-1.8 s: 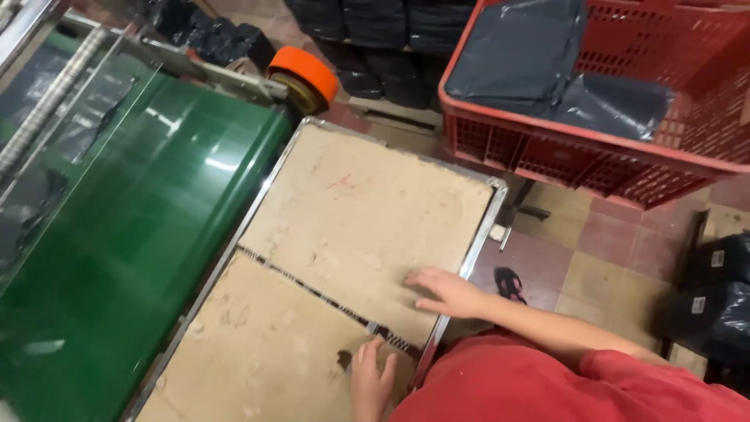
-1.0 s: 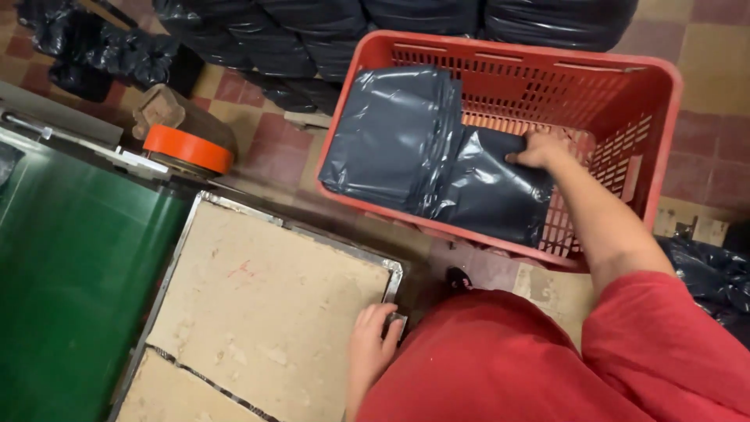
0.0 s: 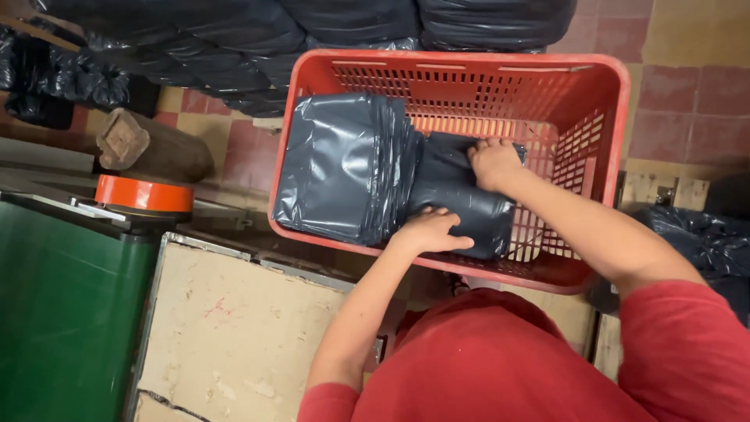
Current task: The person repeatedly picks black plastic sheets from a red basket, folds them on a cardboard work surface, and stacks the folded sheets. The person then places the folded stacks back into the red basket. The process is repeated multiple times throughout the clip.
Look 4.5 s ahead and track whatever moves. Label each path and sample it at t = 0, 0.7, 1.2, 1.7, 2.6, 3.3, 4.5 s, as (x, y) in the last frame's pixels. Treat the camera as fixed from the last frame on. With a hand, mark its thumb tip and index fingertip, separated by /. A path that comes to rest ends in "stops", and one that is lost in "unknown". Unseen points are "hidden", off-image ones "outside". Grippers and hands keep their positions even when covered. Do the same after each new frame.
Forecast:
folded black plastic bundle: (463, 193) (461, 195) (470, 196) (440, 170) (337, 153) (316, 156) (316, 156)
folded black plastic bundle: hidden hidden hidden hidden (438, 204) (453, 190) (471, 224)
left hand: (472, 243)/(457, 226) (481, 251)/(459, 237) (457, 210)/(420, 157) (368, 232)/(340, 199) (360, 175)/(315, 150) (364, 175)/(319, 151) (410, 252)/(402, 208)
right hand: (481, 171)/(474, 155) (469, 174)/(480, 144) (506, 207)/(513, 180) (471, 144)/(456, 90) (338, 98)/(333, 90) (449, 154)/(465, 140) (527, 220)/(519, 182)

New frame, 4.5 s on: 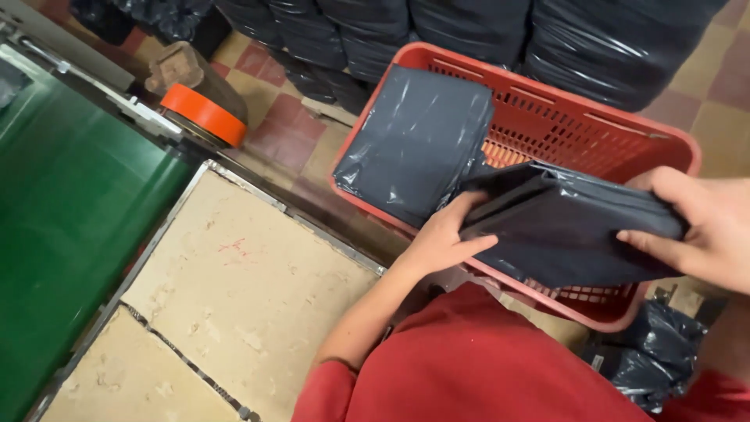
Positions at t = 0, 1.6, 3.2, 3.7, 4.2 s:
folded black plastic bundle: (568, 225) (413, 267) (383, 185) stops
left hand: (493, 237)/(491, 197) (347, 218)/(351, 198) (347, 184)/(343, 180) stops
right hand: (623, 236)/(626, 200) (542, 189)/(550, 172) unknown

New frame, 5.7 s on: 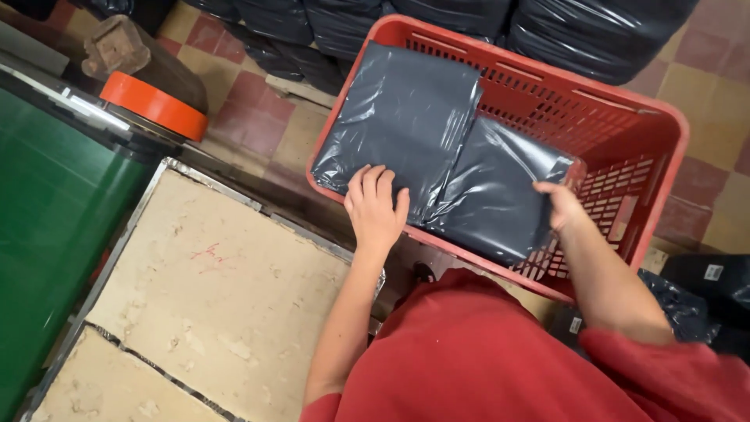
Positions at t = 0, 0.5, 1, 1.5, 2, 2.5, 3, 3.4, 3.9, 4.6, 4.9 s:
folded black plastic bundle: (402, 127) (402, 127) (402, 127) (390, 130) (401, 144) (419, 149) (568, 129) (507, 202) (506, 201) (500, 206) (500, 206)
folded black plastic bundle: (498, 190) (495, 205) (503, 243) (503, 243) (503, 243) (503, 243) (503, 243) hidden hidden hidden hidden
left hand: (407, 189)/(393, 177) (404, 190)/(393, 176) (405, 190)/(393, 176) (402, 184)/(391, 177) (381, 133)/(345, 89) (386, 123)/(378, 103) (488, 164)/(476, 152) (467, 212)/(464, 211) (473, 238)/(465, 229) (440, 215)/(438, 189) (435, 219)/(436, 192)
right hand: (528, 187)/(527, 187) (518, 209)/(524, 198) (517, 171)/(548, 140) (388, 66)/(400, 38) (402, 120)/(400, 114) (477, 125)/(490, 97) (611, 120)/(608, 116) (522, 195)/(530, 199) (524, 208)/(549, 198) (477, 241)/(467, 189) (481, 181)/(489, 181)

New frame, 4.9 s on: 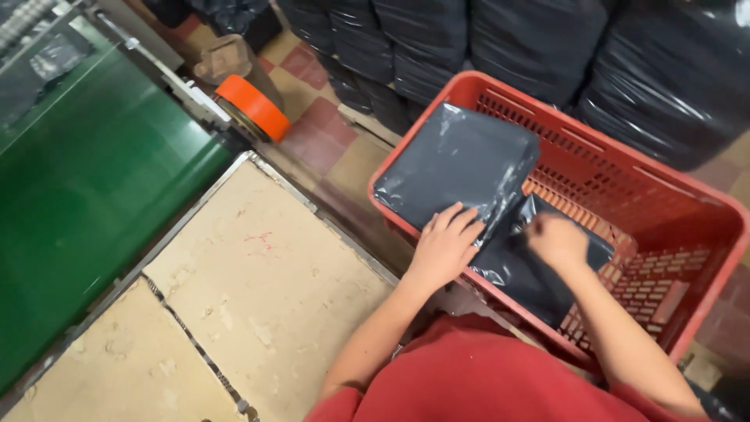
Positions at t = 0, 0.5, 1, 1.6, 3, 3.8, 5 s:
folded black plastic bundle: (455, 168) (455, 168) (458, 178) (508, 174) (547, 255) (553, 264) (553, 264)
left hand: (473, 251)/(479, 226) (459, 219)/(462, 206) (432, 131)/(422, 128) (479, 146)/(474, 139) (476, 227)/(476, 212) (474, 223)/(475, 209) (465, 203)/(463, 209)
right hand: (524, 230)/(532, 231) (460, 188)/(471, 151) (462, 190)/(470, 153) (565, 183)/(567, 180) (580, 264)/(580, 259) (541, 243)/(568, 199) (460, 188)/(456, 169)

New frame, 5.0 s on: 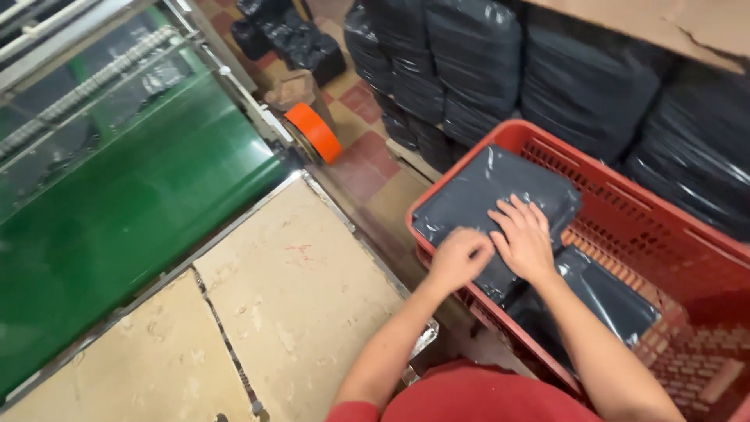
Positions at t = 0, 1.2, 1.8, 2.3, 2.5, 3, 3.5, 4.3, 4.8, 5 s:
folded black plastic bundle: (492, 211) (597, 235) (597, 315) (595, 316) (595, 316) (595, 316) (595, 316) (595, 316) hidden hidden
folded black plastic bundle: hidden (497, 214) (497, 214) (497, 214) (497, 214) (497, 214) (502, 220) (642, 270) (594, 314) (597, 313)
left hand: (495, 245)/(494, 251) (538, 199)/(528, 190) (534, 309)/(537, 279) (543, 308)/(544, 303) (547, 309)/(547, 306) (474, 236)/(458, 221) (446, 210)/(434, 199) (570, 261)/(570, 247) (531, 306)/(530, 299) (533, 305)/(531, 302)
right hand: (493, 230)/(490, 211) (647, 236)/(665, 229) (642, 296)/(647, 299) (556, 316)/(574, 269) (551, 326)/(567, 276) (528, 272)/(536, 256) (487, 288)/(481, 269) (695, 268)/(690, 260) (633, 324)/(649, 325) (651, 329)/(686, 321)

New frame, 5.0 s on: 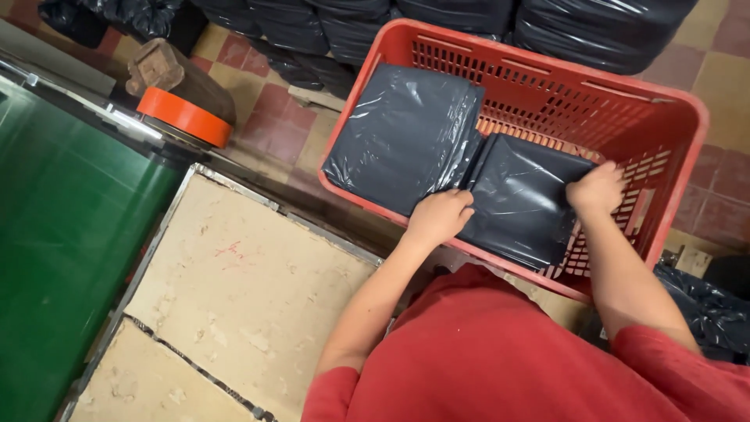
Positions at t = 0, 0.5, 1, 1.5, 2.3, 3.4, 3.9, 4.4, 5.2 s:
folded black plastic bundle: (402, 137) (402, 137) (402, 137) (402, 137) (405, 143) (482, 124) (553, 166) (527, 198) (531, 194)
left hand: (469, 212)/(467, 209) (467, 210)/(466, 211) (464, 210)/(463, 213) (466, 210)/(466, 209) (366, 131)/(349, 119) (446, 98)/(430, 102) (482, 195)/(476, 172) (478, 229)/(474, 214) (484, 234)/(467, 238)
right hand: (578, 184)/(605, 165) (505, 177)/(498, 156) (471, 185)/(472, 184) (465, 210)/(475, 162) (429, 163)/(454, 144) (509, 130)/(517, 115) (594, 159)/(602, 142) (556, 203)/(582, 201) (468, 226)/(458, 215)

